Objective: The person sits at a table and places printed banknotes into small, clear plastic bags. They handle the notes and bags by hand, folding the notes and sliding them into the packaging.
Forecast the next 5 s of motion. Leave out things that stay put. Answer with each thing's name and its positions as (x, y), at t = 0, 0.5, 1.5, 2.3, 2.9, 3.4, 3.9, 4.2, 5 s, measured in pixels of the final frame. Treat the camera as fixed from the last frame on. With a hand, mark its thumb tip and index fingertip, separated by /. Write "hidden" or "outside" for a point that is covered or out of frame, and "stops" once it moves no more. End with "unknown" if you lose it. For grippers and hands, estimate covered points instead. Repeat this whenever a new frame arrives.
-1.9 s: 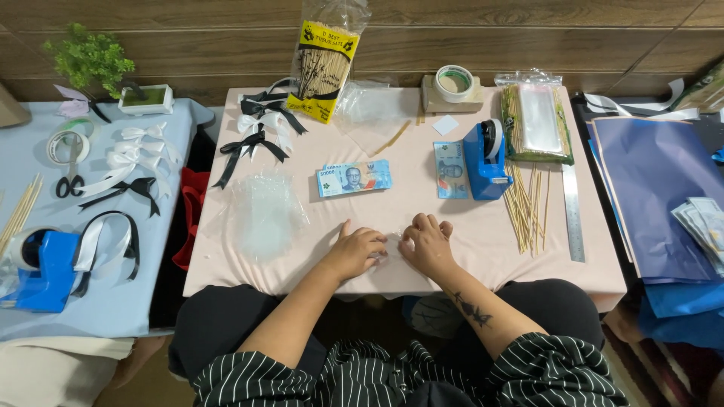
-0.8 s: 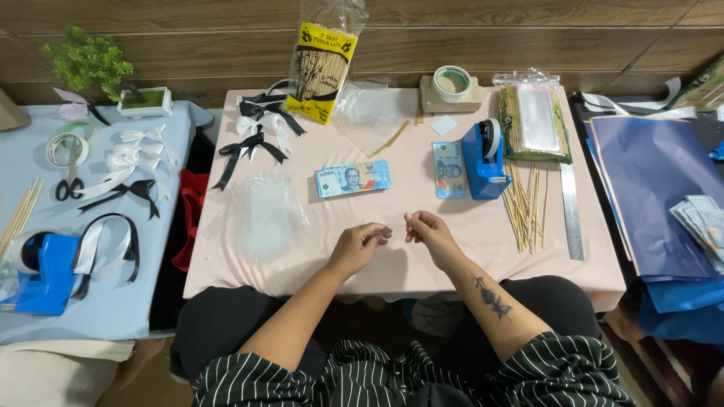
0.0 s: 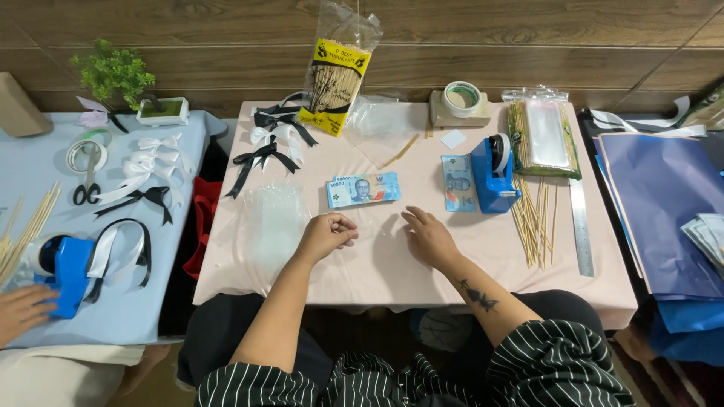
blue 50000 banknote: (363, 189) (368, 195) (398, 230) (419, 220) (416, 233) (416, 237) (415, 236) (416, 230) (419, 213)
small clear plastic bag: (334, 237) (333, 234) (336, 234) (341, 235) (341, 246) (340, 253) (342, 254) (343, 244) (342, 232)
left hand: (355, 235)/(355, 228) (354, 231)/(352, 223) (359, 234)/(358, 222) (365, 232)/(365, 223) (369, 243)/(368, 238) (371, 250)/(373, 245) (371, 249)/(373, 247) (373, 239)/(374, 238) (369, 231)/(369, 231)
right hand: (413, 231)/(403, 214) (400, 225)/(390, 208) (416, 234)/(434, 222) (443, 216)/(440, 208) (440, 226)/(435, 220) (435, 227)/(429, 219) (432, 226)/(426, 218) (434, 224)/(428, 212) (438, 212)/(435, 203)

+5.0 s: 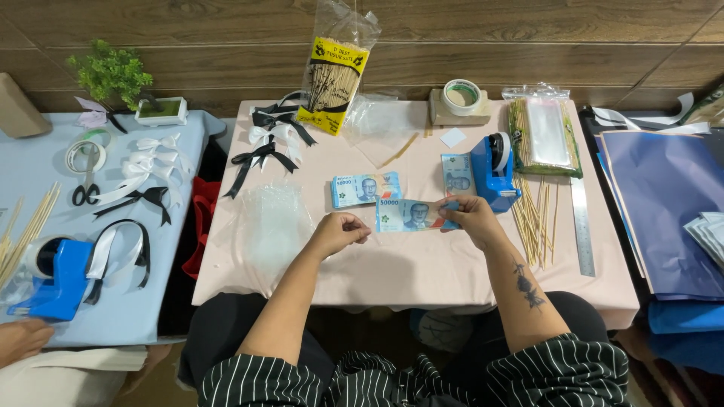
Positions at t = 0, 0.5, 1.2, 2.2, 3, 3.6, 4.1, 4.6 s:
blue 50000 banknote: (417, 215) (411, 222) (424, 211) (414, 223) (410, 225) (411, 243) stops
small clear plastic bag: (340, 234) (338, 234) (342, 232) (341, 230) (341, 234) (342, 252) (346, 260) (346, 261)
left hand: (368, 233)/(368, 232) (369, 233)/(367, 230) (368, 232)/(369, 225) (367, 238)/(368, 219) (366, 238)/(367, 220) (367, 252)/(373, 244) (371, 254)/(373, 250) (371, 255)/(372, 252)
right hand: (437, 214)/(435, 205) (432, 220)/(429, 212) (442, 218)/(442, 204) (430, 225)/(429, 215) (427, 225)/(424, 218) (427, 240)/(419, 234) stops

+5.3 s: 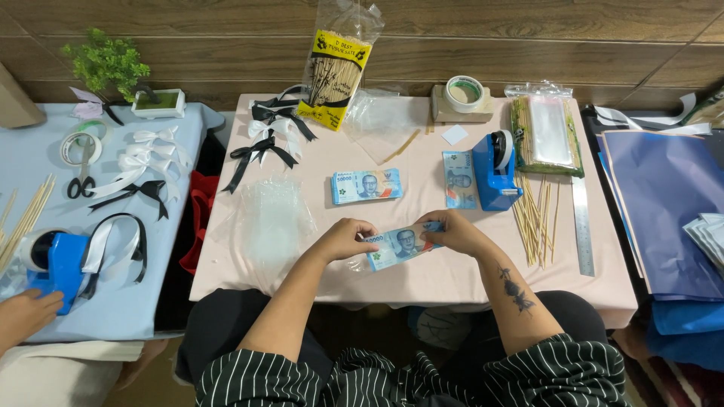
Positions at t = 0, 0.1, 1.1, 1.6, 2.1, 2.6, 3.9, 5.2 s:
blue 50000 banknote: (404, 243) (403, 243) (397, 241) (395, 245) (403, 212) (394, 218) (386, 218) (381, 220)
small clear plastic bag: (347, 260) (347, 260) (349, 257) (352, 259) (367, 206) (364, 211) (373, 216) (379, 220)
left hand: (377, 249)/(378, 244) (378, 250)/(379, 243) (376, 239)/(383, 226) (379, 243)/(384, 232) (387, 235)/(385, 227) (368, 213)/(360, 205) (383, 226)/(356, 209) (389, 229)/(365, 210)
right hand: (421, 239)/(413, 227) (419, 239)/(411, 228) (412, 237)/(408, 228) (409, 240)/(404, 233) (412, 216)/(414, 212) (411, 225)/(411, 215) (414, 233)/(417, 225) (411, 231)/(413, 222)

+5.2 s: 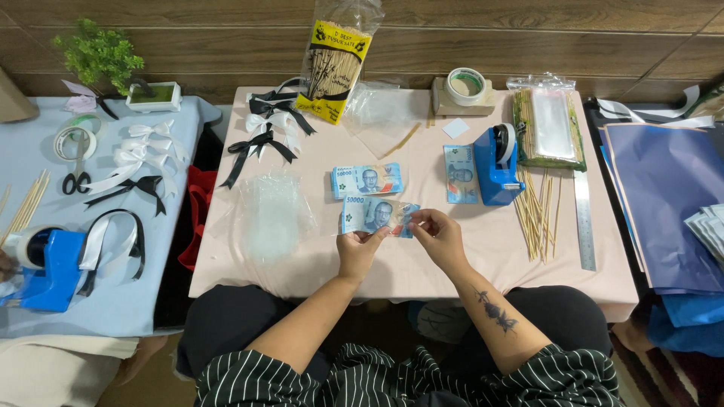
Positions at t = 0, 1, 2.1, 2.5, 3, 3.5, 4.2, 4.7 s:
blue 50000 banknote: (381, 216) (385, 217) (393, 212) (405, 222) (399, 228) (392, 216) (394, 236) (393, 236)
small clear plastic bag: (379, 216) (383, 217) (392, 212) (404, 222) (399, 228) (392, 216) (394, 236) (393, 236)
left hand: (389, 225)/(365, 206) (398, 226)/(378, 212) (380, 218)/(368, 208) (357, 206)/(363, 209) (371, 225)/(368, 220) (364, 214)/(362, 211) (366, 259)/(370, 255) (372, 255)/(371, 251)
right hand: (411, 227)/(413, 217) (408, 229)/(414, 227) (407, 224)/(411, 222) (422, 230)/(428, 224) (421, 237)/(428, 228) (440, 215)/(441, 207) (386, 246)/(395, 218) (390, 257)/(396, 231)

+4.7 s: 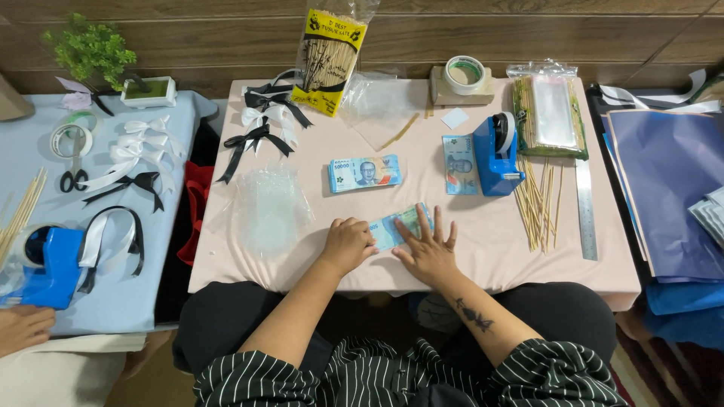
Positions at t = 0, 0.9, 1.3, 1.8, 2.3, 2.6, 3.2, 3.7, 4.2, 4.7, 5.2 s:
blue 50000 banknote: (394, 230) (385, 230) (386, 229) (386, 228) (385, 229) (384, 229) (384, 230) (394, 236) (393, 232) (399, 229) (451, 172)
small clear plastic bag: (394, 230) (385, 230) (386, 229) (386, 228) (385, 229) (384, 229) (384, 230) (394, 236) (393, 232) (399, 229) (451, 172)
left hand: (372, 248)/(372, 245) (390, 241)/(392, 218) (391, 242)/(392, 219) (391, 242)/(395, 213) (391, 242)/(391, 224) (392, 241)/(393, 220) (390, 243)/(397, 215) (387, 253)/(385, 235) (380, 254)/(380, 232) (368, 223)/(368, 217) (365, 227)/(368, 210)
right hand: (391, 251)/(397, 224) (409, 233)/(429, 202) (392, 251)/(412, 211) (390, 256)/(404, 215) (391, 253)/(402, 214) (387, 264)/(399, 230) (391, 274)/(401, 244) (406, 256)/(406, 238) (420, 234)/(420, 233) (442, 226)/(438, 221) (471, 201)/(473, 187)

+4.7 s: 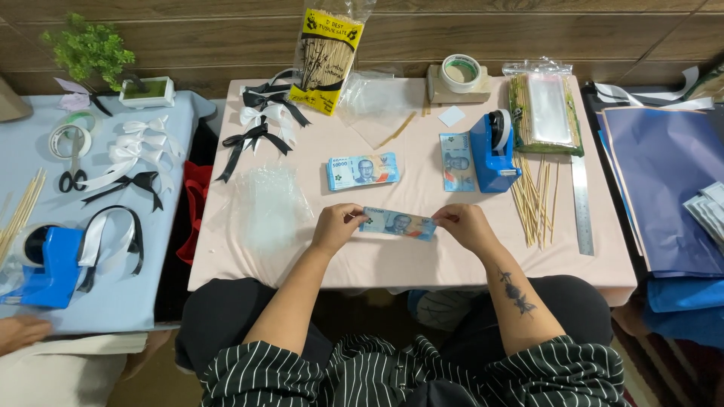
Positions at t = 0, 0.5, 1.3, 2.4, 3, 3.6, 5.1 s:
blue 50000 banknote: (397, 224) (448, 168) (457, 160) stops
small clear plastic bag: (397, 224) (448, 168) (457, 160) stops
small clear plastic bag: hidden (270, 209) (273, 209) (335, 230) (364, 244) (363, 246) (370, 232)
left hand: (367, 218)/(366, 212) (364, 222)/(366, 206) (314, 210)/(316, 201) (355, 223)/(356, 222) (379, 236)/(376, 229) (379, 233)/(378, 228) (394, 250)/(392, 220)
right hand: (440, 221)/(436, 216) (468, 196)/(470, 182) (460, 202)/(451, 185) (401, 215)/(402, 201) (386, 234)/(384, 227) (382, 237)/(392, 228) (405, 214)/(404, 219)

